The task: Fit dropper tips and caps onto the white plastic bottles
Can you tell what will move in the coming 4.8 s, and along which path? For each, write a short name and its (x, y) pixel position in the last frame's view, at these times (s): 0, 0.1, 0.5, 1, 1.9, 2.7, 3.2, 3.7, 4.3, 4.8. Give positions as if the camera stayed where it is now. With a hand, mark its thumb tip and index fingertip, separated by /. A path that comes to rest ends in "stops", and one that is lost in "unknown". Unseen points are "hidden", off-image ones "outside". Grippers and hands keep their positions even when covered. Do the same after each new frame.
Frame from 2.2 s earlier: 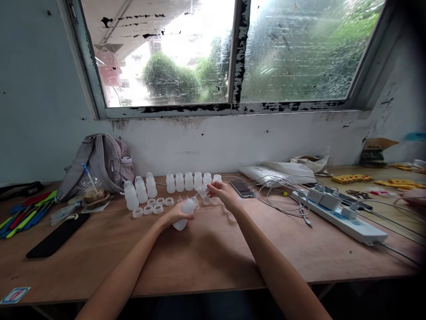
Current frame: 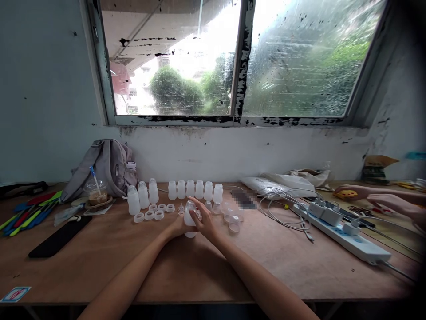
white plastic bottle: (190, 223) (190, 223) (190, 220) (188, 216) (170, 187) (165, 192) stops
clear dome cap: (190, 205) (190, 206) (190, 204) (187, 201) (167, 174) (162, 180) stops
white screw ring: (159, 215) (159, 215) (159, 215) (159, 215) (159, 215) (159, 215) (159, 215) (162, 213) (188, 220) (188, 222)
left hand: (198, 229)/(198, 217) (198, 230)/(199, 217) (195, 230)/(198, 210) (191, 234)/(195, 213) (171, 174)/(167, 172) (164, 180)/(162, 178) (170, 190)/(169, 187) (168, 214)/(166, 213) (191, 225)/(191, 215) (190, 217)/(190, 218)
right hand: (192, 211)/(190, 198) (192, 211)/(190, 198) (192, 212)/(190, 204) (189, 215)/(189, 211) (188, 218)/(188, 209) (192, 215)/(188, 211) (201, 212)/(197, 207) (193, 215)/(193, 213) (201, 216)/(196, 214) (199, 220)/(192, 216)

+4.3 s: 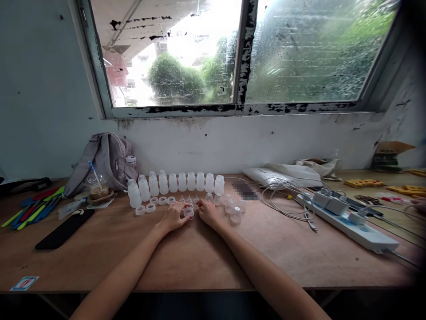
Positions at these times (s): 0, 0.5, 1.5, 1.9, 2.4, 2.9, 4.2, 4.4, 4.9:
white plastic bottle: (173, 183) (173, 183) (173, 183) (173, 183) (173, 182) (178, 195) (185, 206) stops
white screw ring: (188, 212) (188, 214) (187, 208) (184, 203) (192, 198) (194, 196) (193, 201) stops
clear silicone tip: (196, 206) (191, 208) (189, 205) (187, 204) (195, 198) (198, 197) (198, 199) stops
left hand: (191, 217)/(191, 207) (190, 209)/(190, 210) (191, 212)/(192, 206) (183, 200)/(184, 201) (175, 181)/(174, 176) (175, 185)/(177, 181) (190, 213)/(187, 199) stops
right hand: (202, 208)/(196, 206) (200, 212)/(193, 208) (195, 208)/(194, 203) (191, 203)/(188, 200) (198, 199)/(198, 201) (199, 197)/(200, 198) (201, 195)/(200, 197) (201, 195)/(200, 199) (200, 196)/(204, 205)

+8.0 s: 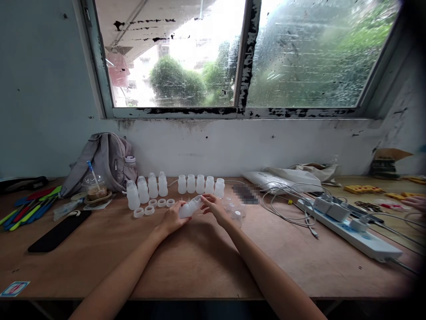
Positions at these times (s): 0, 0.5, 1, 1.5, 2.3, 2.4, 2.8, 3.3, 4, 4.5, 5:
white plastic bottle: (187, 211) (186, 212) (191, 221) (191, 224) (191, 212) (191, 212) (194, 214) (194, 219) (174, 186) (172, 191) (172, 191)
white screw ring: (194, 205) (193, 207) (200, 219) (200, 222) (196, 201) (194, 200) (195, 203) (172, 177) stops
clear dome cap: (198, 202) (197, 205) (205, 218) (204, 221) (198, 195) (196, 194) (197, 197) (193, 200) (175, 198) (165, 198) (165, 199)
left hand: (190, 218)/(188, 204) (190, 219)/(189, 205) (193, 230)/(197, 213) (193, 232)/(197, 217) (191, 212)/(191, 201) (190, 211)/(190, 200) (199, 224)/(194, 204) (195, 203)/(194, 191) (180, 168)/(178, 168) (170, 199)/(167, 193) (167, 202)/(163, 196)
right hand: (203, 197)/(201, 198) (202, 199)/(202, 201) (206, 195)/(197, 206) (199, 200)/(191, 206) (208, 194)/(203, 198) (206, 194)/(201, 198) (203, 195)/(199, 200) (204, 196)/(200, 200) (201, 199)/(200, 202) (191, 198)/(188, 198) (197, 205)/(193, 204)

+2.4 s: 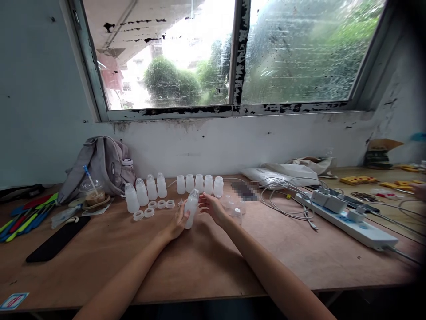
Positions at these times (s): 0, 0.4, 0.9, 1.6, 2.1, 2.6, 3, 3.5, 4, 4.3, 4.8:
white plastic bottle: (190, 212) (194, 214) (194, 219) (173, 187) (171, 192) (171, 192) (172, 188) stops
white screw ring: (193, 200) (195, 202) (170, 178) stops
clear dome cap: (195, 194) (196, 197) (192, 200) (174, 199) (164, 199) (164, 201) hidden hidden hidden (170, 176) (170, 174)
left hand: (189, 211)/(189, 200) (199, 224)/(194, 204) (194, 202)/(193, 191) (178, 169)/(175, 168) (169, 200)/(166, 194) (166, 203)/(162, 198) (170, 180)/(168, 178) (177, 173)/(169, 174) (179, 171)/(171, 171) (172, 179)/(170, 174) (172, 176)/(171, 172)
right hand: (204, 193)/(200, 198) (202, 195)/(198, 199) (203, 195)/(199, 200) (200, 199)/(199, 202) (190, 197)/(188, 198) (196, 204)/(192, 204) (202, 205)/(198, 204) stops

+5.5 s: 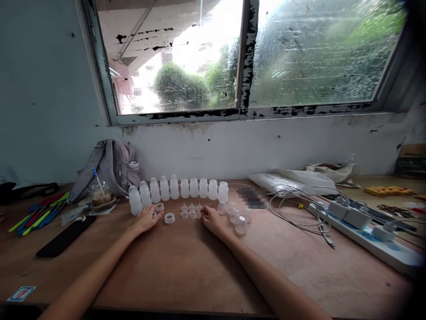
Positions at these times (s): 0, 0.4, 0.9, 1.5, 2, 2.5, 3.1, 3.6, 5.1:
white screw ring: (170, 218) (169, 215) (169, 215) (173, 217) (184, 223) (185, 225) (183, 220) (187, 219) (198, 208)
clear silicone tip: (200, 212) (198, 213) (196, 213) (192, 221) (194, 216) (194, 215) (192, 213) (194, 213) (203, 209)
left hand: (162, 213)/(159, 205) (173, 210)/(172, 206) (177, 214)/(176, 210) (185, 215)/(184, 208) (194, 225)/(194, 217) (194, 224)/(193, 217) (189, 211)/(191, 212) (191, 223)/(195, 215) (188, 188)/(188, 186)
right hand: (204, 214)/(201, 213) (203, 215)/(199, 213) (196, 216)/(195, 211) (195, 222)/(191, 220) (200, 215)/(196, 214) (201, 217)/(196, 215) (196, 216)/(195, 215) (198, 215)/(200, 214) (207, 202)/(206, 208)

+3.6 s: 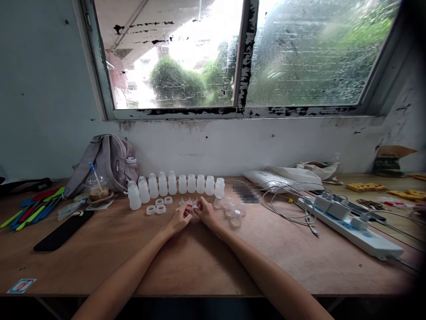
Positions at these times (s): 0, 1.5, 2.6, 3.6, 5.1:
white plastic bottle: (182, 184) (182, 185) (190, 211) (191, 214) (189, 207)
white screw ring: (190, 210) (197, 203) (197, 203) (197, 206) (193, 201)
clear silicone tip: (192, 207) (201, 203) (201, 200) (201, 202) (197, 197)
left hand: (190, 216)/(194, 208) (186, 184)/(186, 181) (197, 210)/(195, 204) (199, 214)/(197, 208) (196, 213)/(189, 200)
right hand: (197, 209)/(198, 208) (206, 196)/(204, 202) (204, 195)/(200, 196) (199, 196)/(207, 204) (211, 199)/(210, 191)

